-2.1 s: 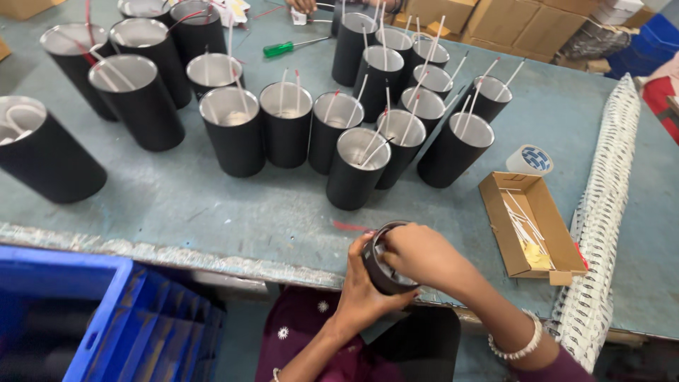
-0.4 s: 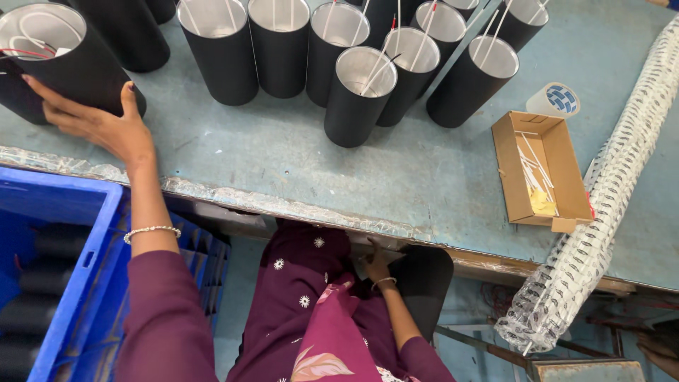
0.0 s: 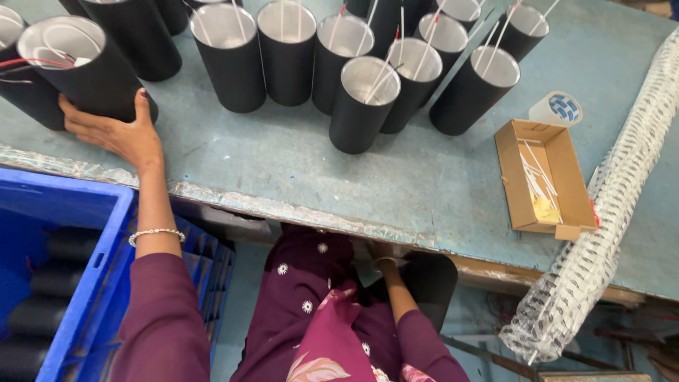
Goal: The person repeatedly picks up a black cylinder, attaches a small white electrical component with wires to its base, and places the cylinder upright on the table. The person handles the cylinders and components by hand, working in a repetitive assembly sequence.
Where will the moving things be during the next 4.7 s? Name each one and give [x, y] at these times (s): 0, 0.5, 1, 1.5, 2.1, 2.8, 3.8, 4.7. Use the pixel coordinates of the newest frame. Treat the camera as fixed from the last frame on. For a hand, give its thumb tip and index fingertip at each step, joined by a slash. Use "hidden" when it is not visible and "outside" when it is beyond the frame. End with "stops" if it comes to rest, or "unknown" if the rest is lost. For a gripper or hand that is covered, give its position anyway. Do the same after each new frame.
black cylinder with white-sleeved wires: [363, 105] [363, 105] [367, 105] [366, 196] [351, 170] [300, 145] stops
left hand: [147, 103]/[61, 95] [254, 121]/[232, 96] [381, 129]/[336, 72] [338, 191]/[368, 148] [333, 200]/[367, 140] [362, 200]/[373, 177] [371, 190]/[368, 185] [371, 191]/[368, 186]
right hand: [356, 231]/[360, 217] [358, 258]/[361, 241] [373, 292]/[365, 276] [378, 228]/[395, 197] [358, 182]/[365, 172] [367, 192]/[367, 190] [377, 187]/[375, 193] [376, 186]/[376, 193]

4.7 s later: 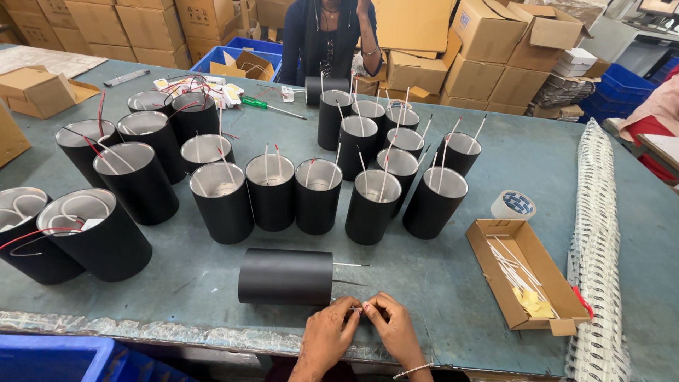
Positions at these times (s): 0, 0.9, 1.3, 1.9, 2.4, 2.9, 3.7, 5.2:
right hand: [365, 305]/[367, 312] [365, 306]/[366, 314] [368, 306]/[368, 314] [369, 307]/[370, 315] [369, 307]/[369, 316] [369, 309]/[369, 316] [378, 265]/[377, 270] [433, 81]/[420, 83]

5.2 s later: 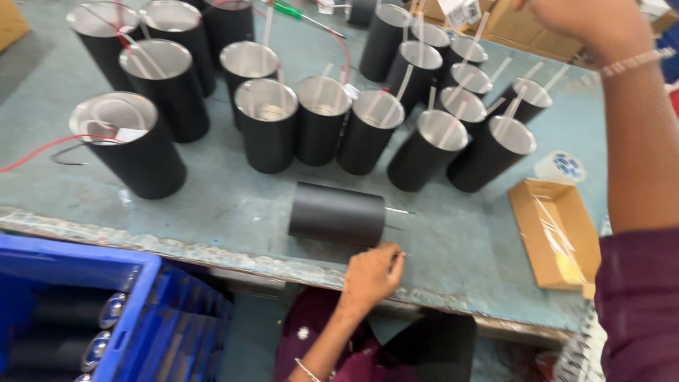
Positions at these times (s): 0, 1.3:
small white electrical component: [460, 11] [445, 243]
right hand: [549, 11]/[529, 11] [459, 241]/[450, 238]

